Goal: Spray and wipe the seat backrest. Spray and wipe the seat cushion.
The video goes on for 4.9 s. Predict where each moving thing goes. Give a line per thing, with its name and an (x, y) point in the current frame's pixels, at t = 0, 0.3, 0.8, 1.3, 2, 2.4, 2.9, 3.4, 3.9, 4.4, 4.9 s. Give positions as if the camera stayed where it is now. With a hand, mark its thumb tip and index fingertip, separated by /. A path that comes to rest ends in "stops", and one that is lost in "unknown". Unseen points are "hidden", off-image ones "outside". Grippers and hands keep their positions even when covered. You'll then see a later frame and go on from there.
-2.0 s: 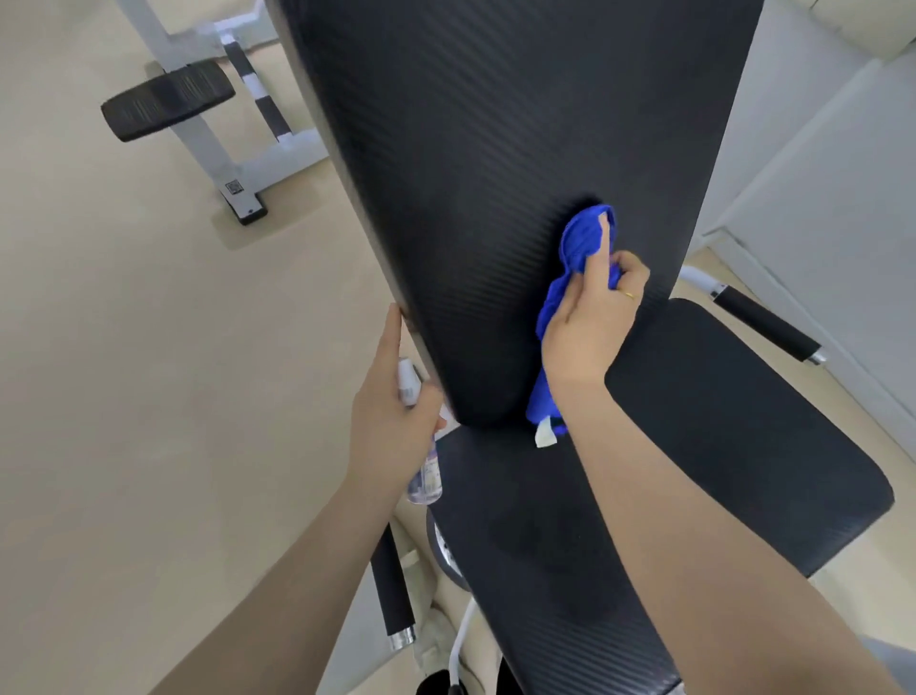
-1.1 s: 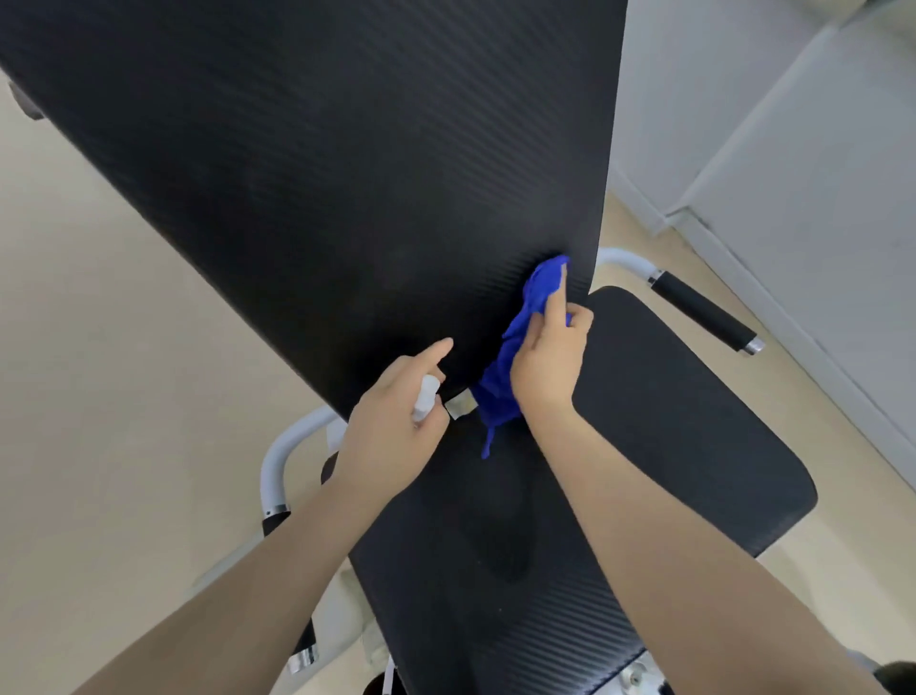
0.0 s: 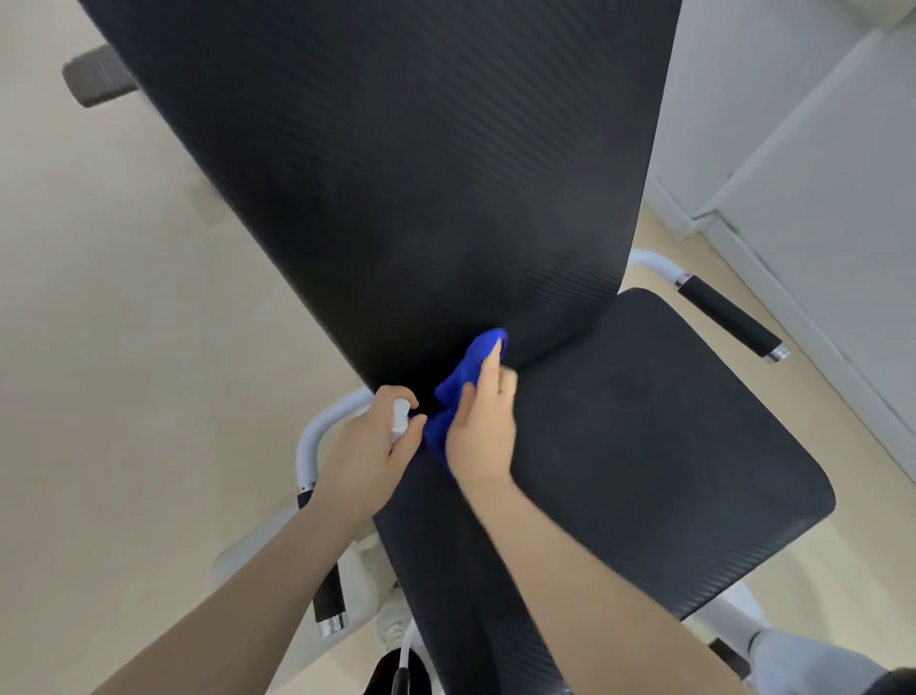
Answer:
blue cleaning cloth: (458, 384) (488, 270) (505, 444) (613, 540) (716, 577) (695, 570) (564, 561) (546, 529) (573, 486) (608, 447) (621, 459)
small clear spray bottle: (399, 421) (363, 418) (382, 485) (459, 470) (581, 497) (494, 490) (403, 487) (402, 481) (426, 452) (530, 414) (554, 406)
left hand: (419, 410)/(414, 401) (373, 424)/(381, 396) (386, 454)/(409, 404) (460, 479)/(484, 426) (567, 504)/(583, 469) (484, 498)/(492, 471) (414, 512)/(403, 452) (422, 506)/(399, 439) (423, 467)/(439, 437) (536, 429)/(544, 391) (562, 441)/(561, 379)
right hand: (468, 377)/(499, 334) (499, 273)/(530, 206) (534, 421)/(519, 371) (664, 505)/(640, 485) (766, 524)/(756, 464) (738, 511)/(738, 458) (451, 523)/(426, 470) (437, 462)/(431, 418) (486, 437)/(474, 394) (578, 367)/(563, 342) (601, 374)/(579, 349)

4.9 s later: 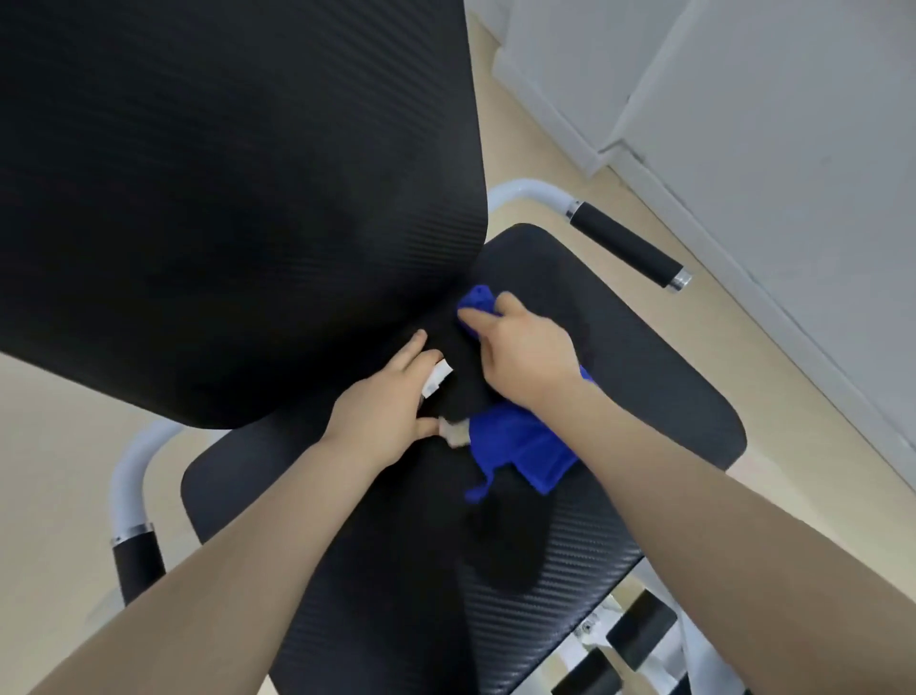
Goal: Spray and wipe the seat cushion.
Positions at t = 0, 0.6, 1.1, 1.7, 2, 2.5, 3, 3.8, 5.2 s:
blue cleaning cloth: (518, 430) (587, 461) (576, 533) (675, 401) (655, 596) (690, 564) (533, 550) (537, 667) outside
small clear spray bottle: (434, 380) (431, 382) (450, 455) (507, 493) (505, 508) (486, 523) (291, 573) (296, 606) (283, 638)
left hand: (446, 420)/(440, 345) (441, 419)/(422, 345) (448, 472)/(455, 401) (509, 507)/(540, 448) (514, 526)/(529, 463) (464, 542)/(491, 487) (274, 590)/(304, 524) (282, 628)/(311, 560) (274, 660)/(291, 581)
right hand: (484, 333)/(458, 306) (577, 363)/(548, 325) (547, 458)/(527, 424) (679, 429)/(663, 385) (539, 587)/(524, 538) (698, 460)/(676, 414) (527, 470)/(535, 433) (384, 649)/(395, 603) outside

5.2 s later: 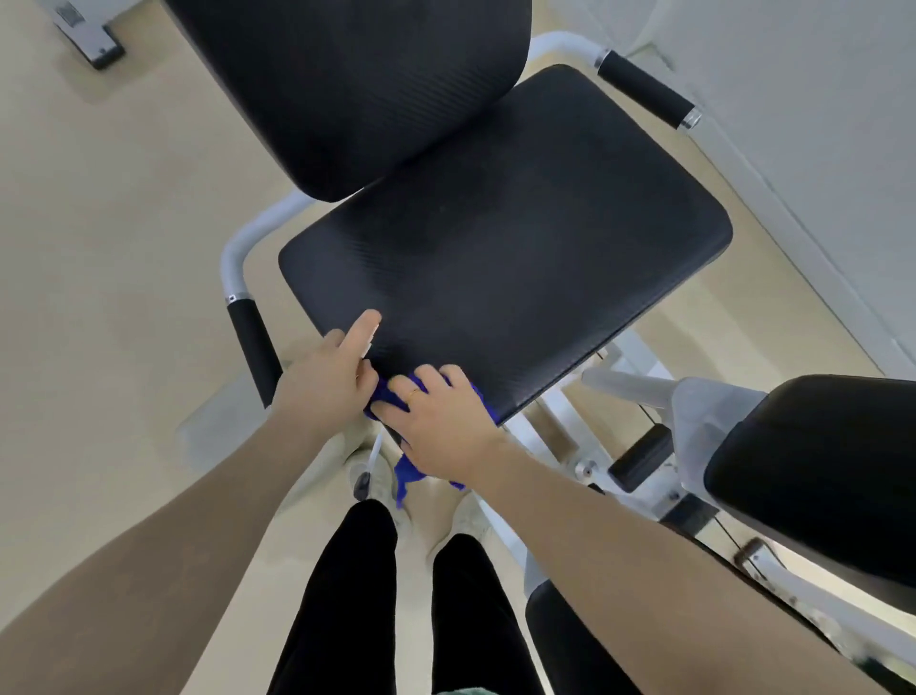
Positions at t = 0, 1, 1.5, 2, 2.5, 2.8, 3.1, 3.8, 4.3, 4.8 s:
blue cleaning cloth: (409, 461) (465, 289) (455, 230) (373, 246) (316, 277) (353, 387) (337, 354) (430, 405) (416, 268) (461, 212)
small clear spray bottle: (366, 348) (295, 250) (279, 252) (264, 296) (253, 298) (251, 301) (260, 283) (318, 277) (333, 253) (394, 200)
left hand: (361, 360)/(372, 311) (300, 259)/(300, 209) (286, 259)/(295, 219) (277, 274)/(287, 239) (260, 271)/(273, 248) (263, 288)/(271, 258) (264, 291)/(270, 246) (319, 293)/(326, 239) (331, 267)/(344, 220) (395, 212)/(403, 166)
right hand: (414, 444)/(392, 412) (484, 258)/(498, 233) (472, 208)/(482, 186) (391, 217)/(395, 191) (319, 254)/(308, 223) (365, 382)/(350, 373) (345, 340)/(326, 332) (437, 376)/(422, 361) (429, 233)/(416, 213) (475, 175)/(462, 148)

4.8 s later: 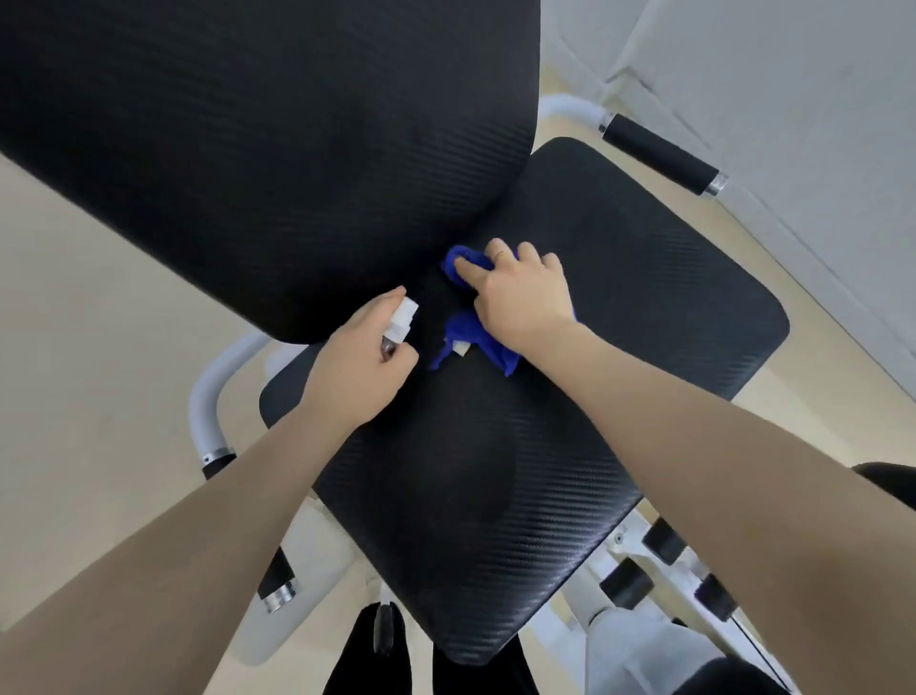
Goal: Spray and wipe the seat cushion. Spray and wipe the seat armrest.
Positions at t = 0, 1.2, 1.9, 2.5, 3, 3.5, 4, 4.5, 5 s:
blue cleaning cloth: (472, 321) (653, 246) (555, 417) (406, 528) (327, 565) (324, 546) (290, 572) (237, 496) (243, 517)
small clear spray bottle: (396, 328) (490, 314) (456, 409) hidden hidden hidden (227, 574) (160, 557) (141, 583)
left hand: (399, 345)/(402, 285) (488, 329)/(498, 283) (454, 426)/(472, 380) (247, 583)/(275, 521) (179, 573)/(192, 522) (177, 544)/(196, 487) (216, 587)/(228, 535) (164, 561)/(131, 506) (146, 590)/(136, 546)
right hand: (486, 280)/(465, 247) (692, 220)/(673, 206) (576, 401)/(567, 363) (416, 496)/(401, 448) (325, 525)/(306, 477) (325, 503)/(310, 454) (293, 531)/(276, 477) (234, 467)/(210, 438) (216, 480)/(231, 472)

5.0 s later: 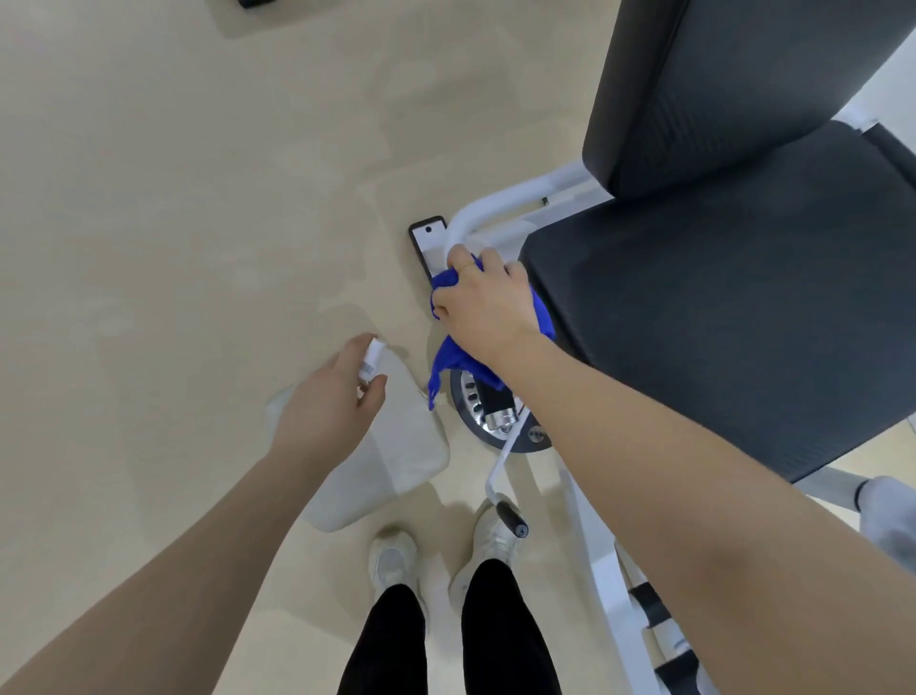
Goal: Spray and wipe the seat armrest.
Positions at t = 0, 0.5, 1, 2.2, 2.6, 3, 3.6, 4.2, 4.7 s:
blue cleaning cloth: (454, 348) (464, 340) (454, 350) (505, 477) (698, 387) (892, 280) outside outside outside
small clear spray bottle: (369, 364) (383, 384) (388, 368) (399, 398) (589, 298) (859, 211) outside hidden hidden
left hand: (376, 370)/(370, 331) (389, 386)/(386, 352) (396, 372)/(394, 344) (406, 396)/(399, 346) (589, 313)/(623, 245) (861, 232)/(902, 187) outside (908, 125)/outside outside
right hand: (451, 302)/(454, 305) (457, 295)/(463, 284) (476, 296)/(475, 277) (464, 421)/(447, 440) (721, 315)/(674, 318) outside outside outside outside

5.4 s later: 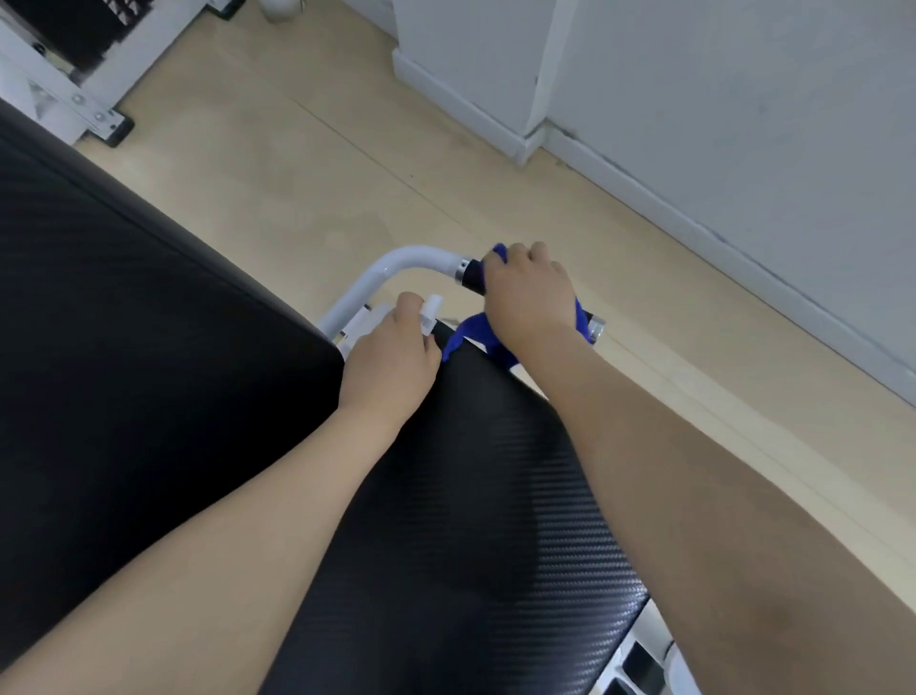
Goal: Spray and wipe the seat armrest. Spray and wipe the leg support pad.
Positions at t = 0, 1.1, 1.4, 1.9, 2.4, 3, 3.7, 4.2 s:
blue cleaning cloth: (484, 328) (467, 302) (561, 375) (611, 380) (598, 376) (585, 404) outside outside
small clear spray bottle: (428, 317) (430, 314) (430, 315) (428, 317) (428, 316) (447, 369) hidden hidden
left hand: (423, 325)/(414, 309) (423, 322)/(418, 303) (425, 322)/(419, 308) (423, 325)/(417, 311) (422, 323)/(414, 307) (465, 371)/(472, 301) outside outside
right hand: (501, 281)/(498, 258) (479, 291)/(483, 253) (563, 322)/(555, 286) (580, 295)/(588, 330) (566, 294)/(561, 303) (573, 349)/(583, 377) outside outside

